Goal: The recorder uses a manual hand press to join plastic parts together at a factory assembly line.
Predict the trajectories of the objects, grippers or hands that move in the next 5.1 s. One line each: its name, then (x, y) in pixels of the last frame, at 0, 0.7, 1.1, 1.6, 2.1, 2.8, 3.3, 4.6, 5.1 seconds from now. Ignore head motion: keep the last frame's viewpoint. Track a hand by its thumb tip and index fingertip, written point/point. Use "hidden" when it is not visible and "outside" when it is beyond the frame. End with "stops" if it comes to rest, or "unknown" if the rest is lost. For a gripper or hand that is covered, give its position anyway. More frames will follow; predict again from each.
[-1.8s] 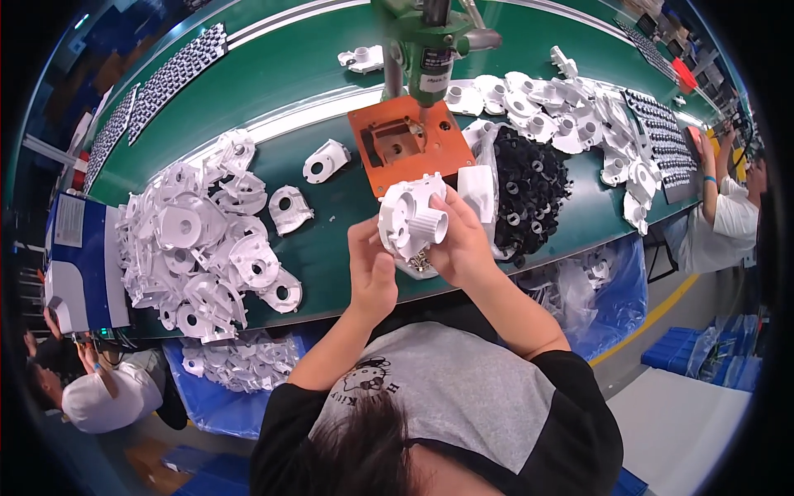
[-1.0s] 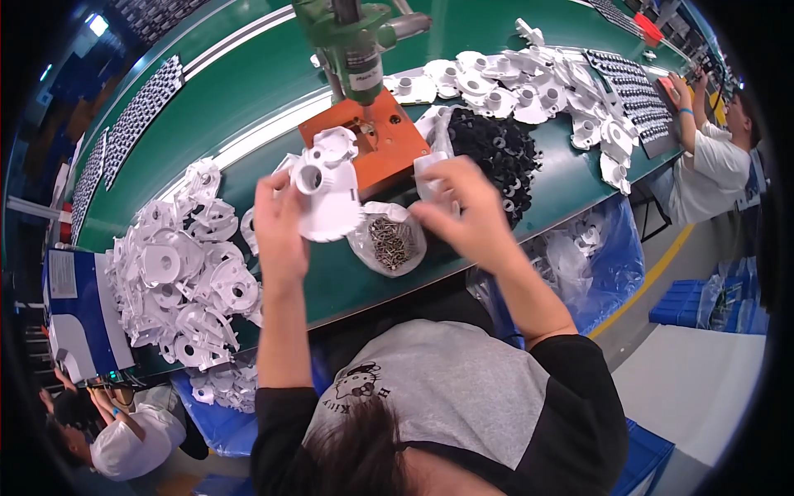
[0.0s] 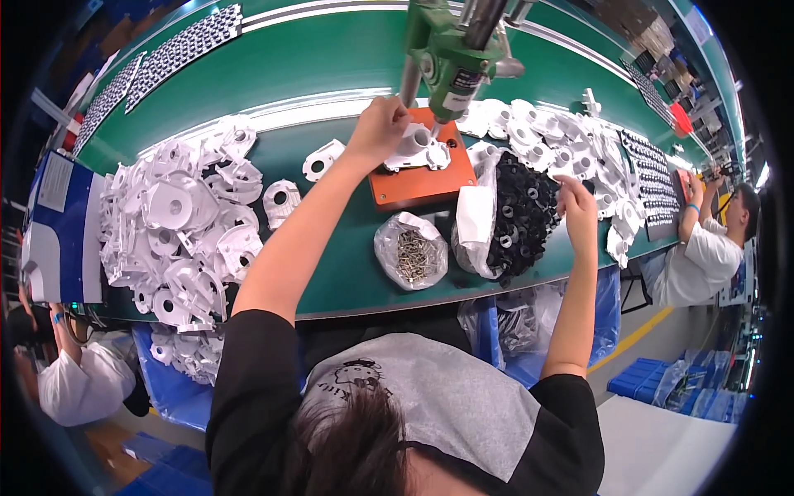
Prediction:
white plastic housing with spout: (416, 148) (402, 147) (404, 152) (408, 151) (404, 148) (404, 149) (404, 145) (418, 136) (446, 143)
metal hand press lever: hidden hidden hidden hidden hidden hidden hidden (545, 140) (516, 33)
small black plastic ring: (560, 184) (428, 143) stops
small metal pin: hidden hidden hidden hidden (420, 231) (435, 136) (434, 140) hidden hidden
left hand: (405, 119)/(402, 118) (398, 160)/(396, 147) (396, 157)/(392, 148) (398, 158)/(395, 149) (398, 158)/(395, 150) (398, 157)/(395, 142) (398, 159)/(396, 147) (397, 163)/(396, 153) (398, 158)/(402, 128)
right hand: (562, 186)/(555, 175) (436, 158)/(432, 149) (428, 216)/(430, 208) (418, 246)/(417, 240) (425, 237)/(418, 223) (440, 137)/(438, 137) (437, 139)/(437, 138) (614, 241)/(602, 252) outside

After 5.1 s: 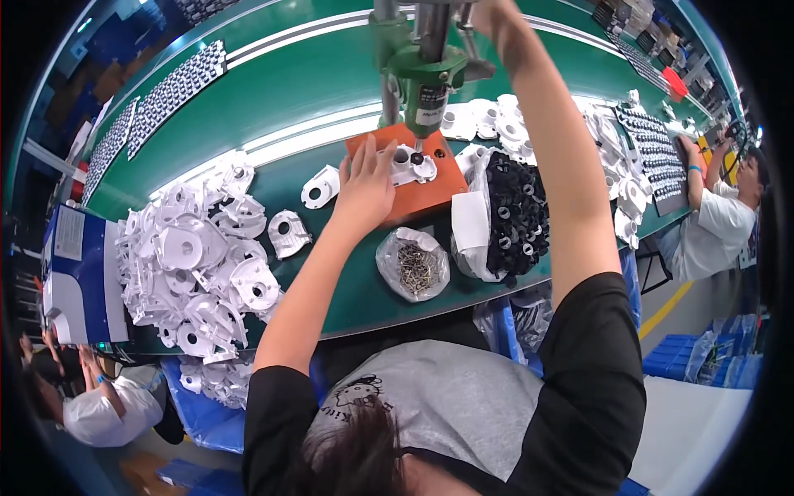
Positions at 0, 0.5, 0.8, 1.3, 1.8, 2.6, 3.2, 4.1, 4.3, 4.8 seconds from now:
white plastic housing with spout: (409, 165) (393, 150) (351, 162) (294, 114) (320, 99) (320, 99) (320, 99) (320, 99) (320, 99) hidden
white plastic housing with spout: (595, 187) (596, 189) (587, 191) (583, 193) (599, 207) (369, 239) (372, 267) (398, 156) (397, 165) (403, 164)
white plastic plate with round hole: (289, 233) (289, 233) (289, 233) (289, 233) (286, 248) (332, 259) (343, 271) hidden hidden hidden
small black plastic ring: (417, 159) (369, 143) (349, 151) hidden hidden hidden hidden hidden hidden hidden
small black plastic ring: hidden hidden hidden hidden hidden hidden hidden (564, 198) (567, 175) (421, 147)
left hand: (384, 176)/(382, 146) (374, 169)/(366, 135) (358, 178)/(343, 142) (312, 121)/(277, 111) (291, 226)/(281, 206) (306, 207)/(354, 203) (319, 242)/(323, 221) (384, 166)/(383, 158) (390, 181)/(386, 171) (394, 183)/(393, 175)
right hand: outside (590, 186)/(603, 167) (583, 200)/(599, 194) (587, 200)/(595, 194) (598, 199)/(609, 193) (397, 259)/(390, 219) (378, 284)/(369, 253) (566, 192)/(570, 190) (564, 182)/(565, 166) (430, 143)/(426, 136)

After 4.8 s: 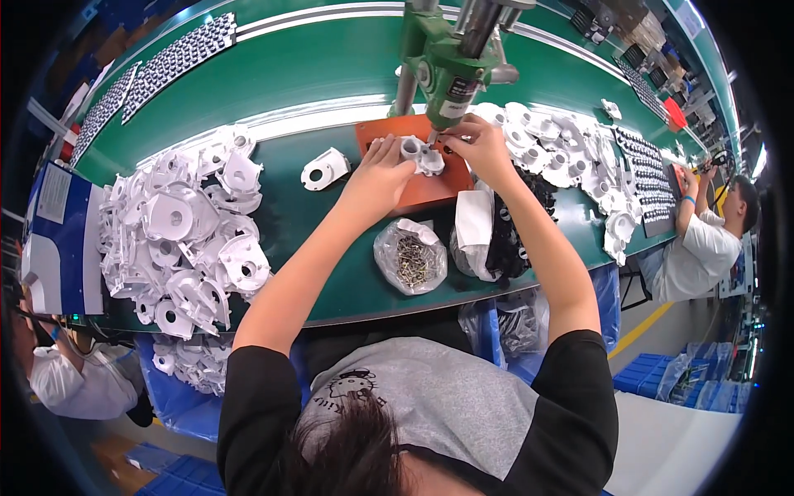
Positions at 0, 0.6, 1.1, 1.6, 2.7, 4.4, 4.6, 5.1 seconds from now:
white plastic housing with spout: (419, 155) (394, 158) (395, 172) (397, 170) hidden (444, 123) (437, 142) (454, 159)
metal hand press lever: hidden hidden hidden hidden hidden (578, 139) (546, 158) (505, 40)
small black plastic ring: (438, 141) (430, 149) (431, 151) (431, 151) (431, 151) (431, 151) (431, 151) (415, 149)
small metal pin: hidden hidden hidden (404, 252) (437, 145) hidden hidden hidden
right hand: (447, 139)/(444, 131) (440, 163)/(434, 152) (419, 260)/(417, 253) (419, 264)/(418, 257) (440, 144)/(438, 142) (649, 276)/(619, 277) (601, 275)/(584, 287) (545, 36)/(523, 29)

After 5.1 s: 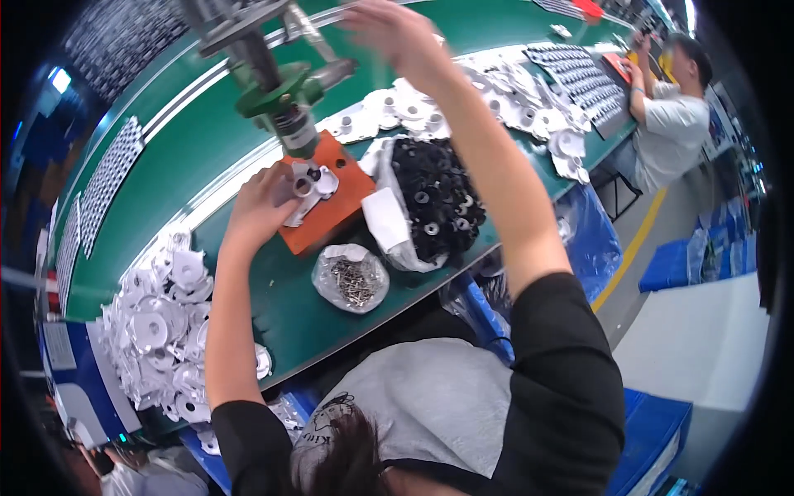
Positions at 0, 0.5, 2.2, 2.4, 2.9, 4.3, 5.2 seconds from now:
white plastic housing with spout: (310, 188) (151, 216) stops
white plastic housing with spout: (568, 155) (573, 144) (307, 291) (310, 287) (315, 290) (307, 188) (310, 186)
left hand: (296, 198)/(284, 176) (252, 198)/(231, 186) (303, 268)/(318, 250) (306, 261)/(322, 249) (308, 256)/(324, 244) (277, 179)/(279, 179) (318, 212)/(301, 190)
right hand: (371, 3)/(351, 8) (569, 155)/(585, 157) (326, 305)/(305, 279) (329, 303)/(307, 275) (334, 306)/(313, 276) (469, 168)/(469, 152) (420, 126)/(414, 117)

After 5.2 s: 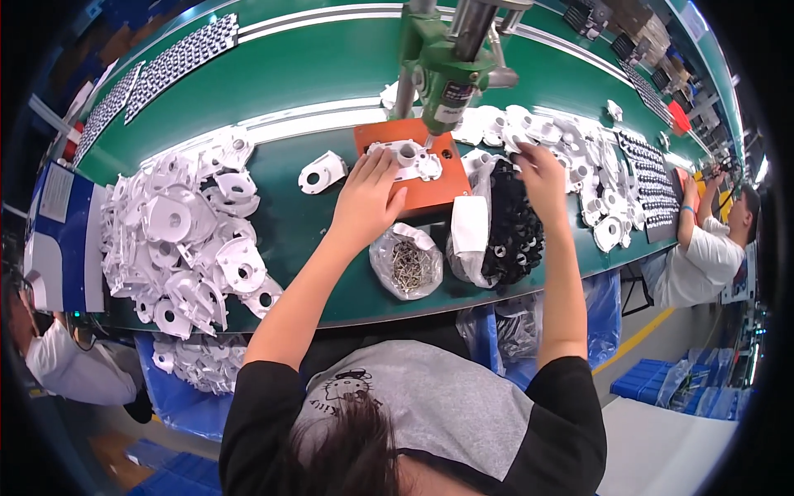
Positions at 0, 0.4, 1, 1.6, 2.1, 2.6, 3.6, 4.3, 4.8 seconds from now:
white plastic housing with spout: (411, 161) (395, 167) (374, 176) (378, 174) (361, 170) (351, 170) (378, 163) (363, 159) (377, 147)
metal hand press lever: (496, 47) hidden hidden hidden hidden hidden hidden (507, 42) (552, 131)
small black plastic ring: (515, 151) (426, 149) (423, 156) stops
small metal pin: hidden hidden hidden hidden (437, 174) (436, 148) (428, 150) hidden hidden
right hand: (519, 157)/(515, 147) (424, 150)/(425, 147) (437, 187)/(439, 184) (410, 262)/(409, 256) (455, 179)/(440, 174) (440, 146)/(437, 133) (434, 168)/(430, 153) (531, 14)/(519, 13) (638, 237)/(618, 234)

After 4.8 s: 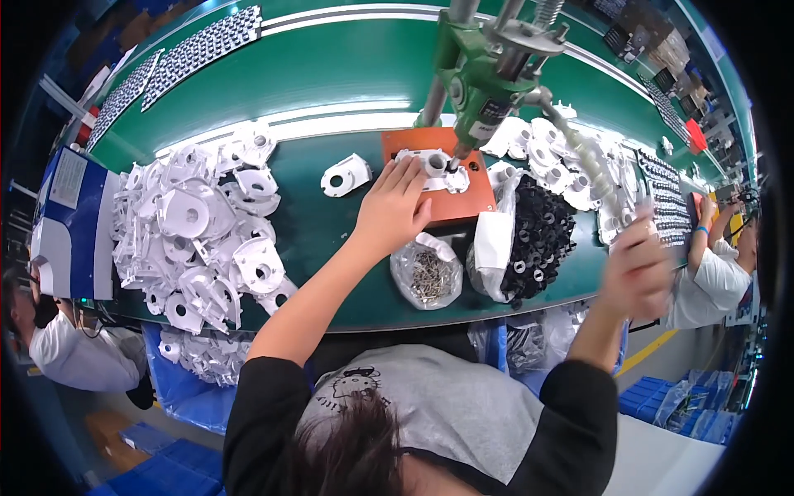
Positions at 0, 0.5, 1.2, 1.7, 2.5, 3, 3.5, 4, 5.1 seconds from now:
white plastic housing with spout: (438, 171) (511, 191) (372, 59) (372, 59) (372, 59) (372, 59) (372, 59) (372, 59) hidden
white plastic housing with spout: (625, 260) (625, 260) (620, 253) (618, 266) (420, 278) (450, 227) (465, 238) (450, 235) (428, 168)
white plastic plate with round hole: (257, 185) (257, 185) (257, 185) (260, 183) (398, 293) (436, 240) (449, 248) (443, 247) hidden
metal hand press lever: (588, 159) (584, 80) (541, 68) stops
small black plastic ring: (452, 167) (472, 166) hidden hidden hidden hidden hidden hidden hidden
left hand: (426, 200)/(423, 171) (426, 180)/(421, 146) (358, 145)/(345, 111) (269, 191)/(252, 170) (407, 209)/(428, 227) (412, 241)/(419, 226) (421, 251)/(425, 238) (426, 258)/(423, 243) (409, 138)/(405, 143)
right hand: (658, 270)/(638, 265) (579, 2)/outside (610, 249)/(624, 246) (624, 258)/(627, 250) (428, 256)/(420, 235) (471, 206)/(456, 194) (489, 210)/(471, 199) (463, 216)/(448, 203) (574, 243)/(577, 244)

